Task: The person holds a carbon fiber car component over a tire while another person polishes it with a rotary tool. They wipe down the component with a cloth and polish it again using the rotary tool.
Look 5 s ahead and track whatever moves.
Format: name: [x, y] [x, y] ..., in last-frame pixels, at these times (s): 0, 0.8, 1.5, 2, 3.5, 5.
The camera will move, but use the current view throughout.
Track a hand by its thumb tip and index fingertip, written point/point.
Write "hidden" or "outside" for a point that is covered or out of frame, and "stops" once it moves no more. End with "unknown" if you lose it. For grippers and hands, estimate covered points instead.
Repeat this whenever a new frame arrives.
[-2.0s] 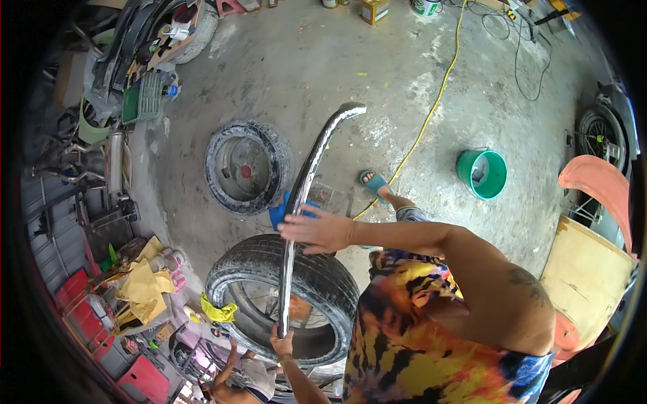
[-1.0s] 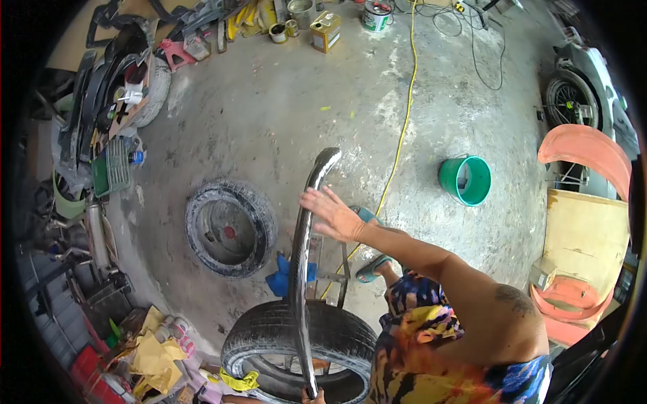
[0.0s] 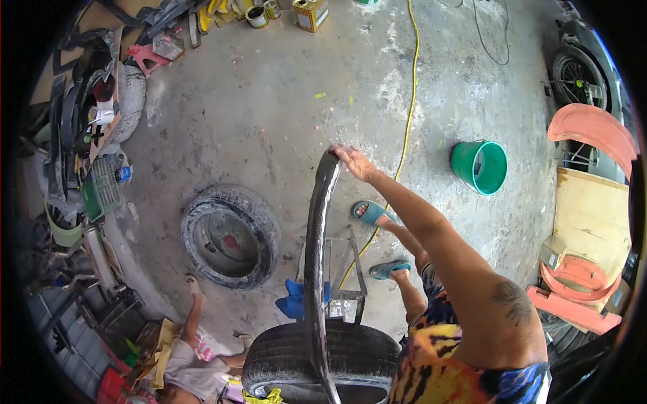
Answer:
long black carbon fiber car lip: [314, 273] [334, 342] [338, 367] [343, 386] outside outside
left hand: outside/[327, 403] [348, 403]/[332, 401] outside [348, 399]/outside outside outside
right hand: [337, 150]/[329, 147] [322, 353]/[293, 342] outside outside outside/[382, 396] outside

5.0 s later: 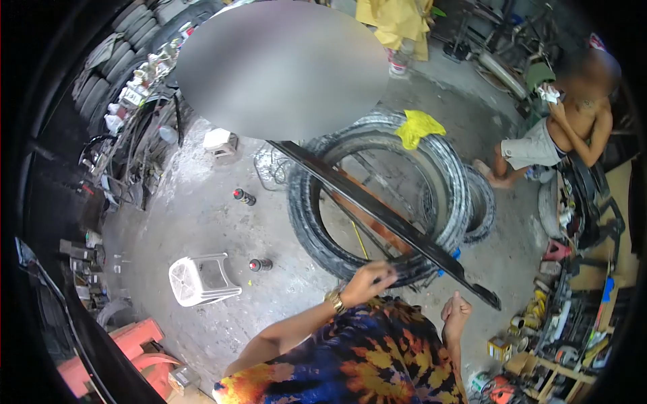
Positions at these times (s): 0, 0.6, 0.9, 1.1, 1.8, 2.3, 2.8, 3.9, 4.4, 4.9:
long black carbon fiber car lip: [379, 212] [334, 182] [336, 182] [339, 188] [335, 195] [318, 179] [297, 162] [291, 162] stops
left hand: [394, 277]/[388, 277] [307, 224]/[303, 217] [256, 256]/[256, 255] [256, 264]/[258, 267] [58, 310]/[58, 293] [270, 177]/[275, 167] [327, 184]/[334, 176] stops
right hand: [453, 293]/[449, 309] [407, 244]/[414, 225] [370, 220]/[385, 196] [372, 220]/[386, 202] [369, 230]/[380, 208] [368, 232]/[377, 205] [366, 232]/[375, 204] [363, 233]/[379, 208] stops

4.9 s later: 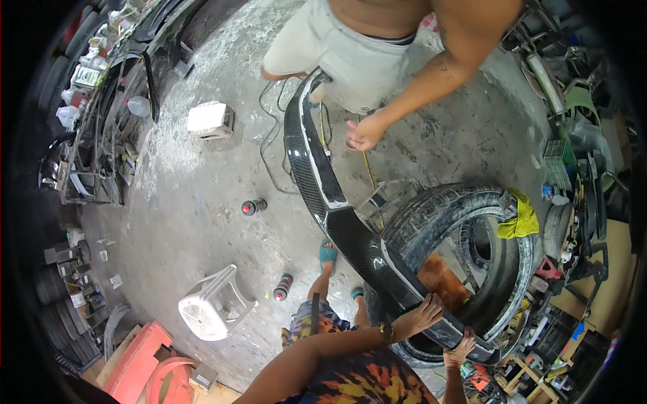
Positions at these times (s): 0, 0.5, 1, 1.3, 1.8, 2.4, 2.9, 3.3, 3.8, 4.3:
long black carbon fiber car lip: [366, 250] [359, 249] [362, 255] [367, 253] [381, 266] [388, 270] [390, 276] [386, 271] [379, 257] [361, 249]
left hand: [433, 314]/[440, 302] [434, 315]/[442, 301] [434, 317]/[444, 303] [433, 318]/[447, 306] [432, 320]/[446, 307] [430, 320]/[444, 307] [429, 318]/[444, 307] [429, 319]/[445, 308] [388, 320]/[395, 317] [340, 242]/[330, 241]

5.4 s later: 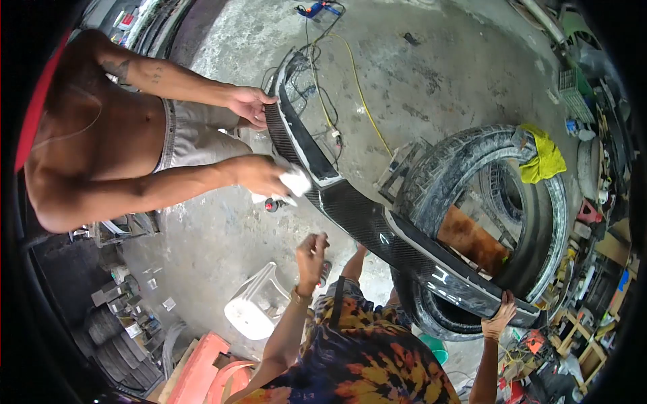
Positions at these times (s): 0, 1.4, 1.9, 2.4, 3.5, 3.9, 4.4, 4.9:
long black carbon fiber car lip: [374, 227] [398, 222] [395, 220] [395, 220] [387, 219] [391, 225] [389, 231] [394, 240]
left hand: [323, 233]/[326, 241] [443, 291]/[464, 279] [443, 292]/[465, 279] [444, 292]/[467, 277] [445, 294]/[468, 277] [447, 295]/[468, 279] [446, 301]/[473, 274] [449, 317]/[479, 285]
right hand: [486, 306]/[506, 289] [483, 311]/[504, 291] [484, 311]/[504, 292] [485, 311]/[504, 292] [486, 311]/[505, 293] [488, 311]/[507, 292] [490, 313]/[508, 293] [494, 326]/[520, 311]

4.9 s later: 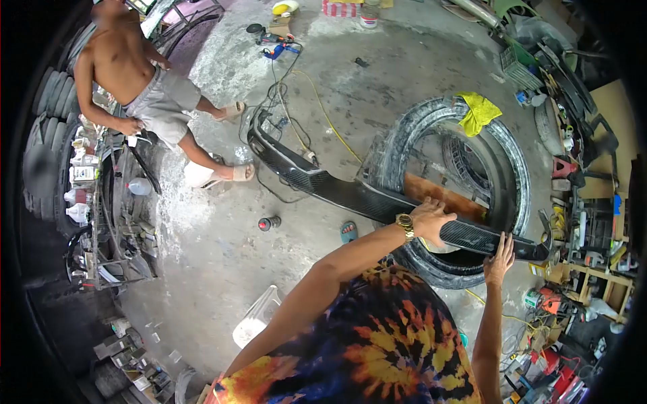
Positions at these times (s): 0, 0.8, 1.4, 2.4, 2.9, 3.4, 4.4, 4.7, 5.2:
long black carbon fiber car lip: [372, 200] [383, 213] [379, 206] [328, 189] [340, 195] [379, 201] [361, 235] [372, 237] [389, 217]
left hand: [439, 246]/[453, 212] [459, 255]/[471, 230] [278, 181]/[290, 182] [283, 179]/[287, 184] [285, 181]/[285, 180] [274, 177]/[277, 176] [267, 173]/[271, 177] [266, 232]/[264, 243] [260, 171]/[261, 180]
right hand: [490, 257]/[505, 231] [477, 242]/[467, 235] [487, 231]/[478, 225] [464, 208]/[452, 216] [467, 203]/[461, 211] [459, 213]/[451, 219] [459, 221]/[456, 221] [453, 226]/[457, 236] [449, 223]/[451, 233]

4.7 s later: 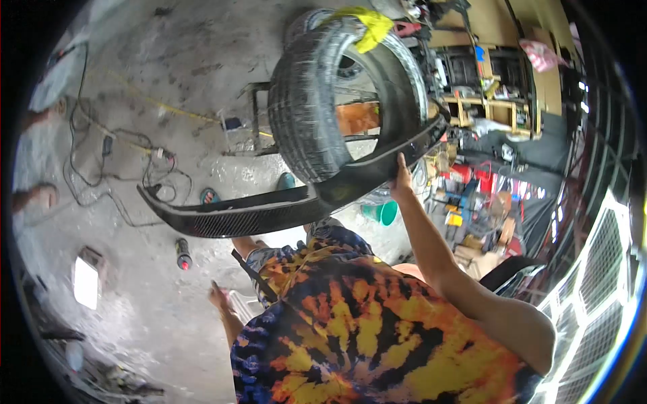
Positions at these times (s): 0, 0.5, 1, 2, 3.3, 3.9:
long black carbon fiber car lip: [318, 200] [344, 182] [361, 182] [393, 192] [363, 172] [373, 173]
left hand: [210, 275]/[220, 286] [190, 257]/[199, 263] [283, 185]/[267, 189] [351, 208]/[342, 220] [299, 155]/[286, 148] [304, 155]/[287, 161]
right hand: [397, 153]/[394, 155] [402, 158]/[396, 159] [404, 165]/[394, 159] [409, 177]/[401, 163] [353, 232]/[351, 196] [348, 229]/[351, 196]

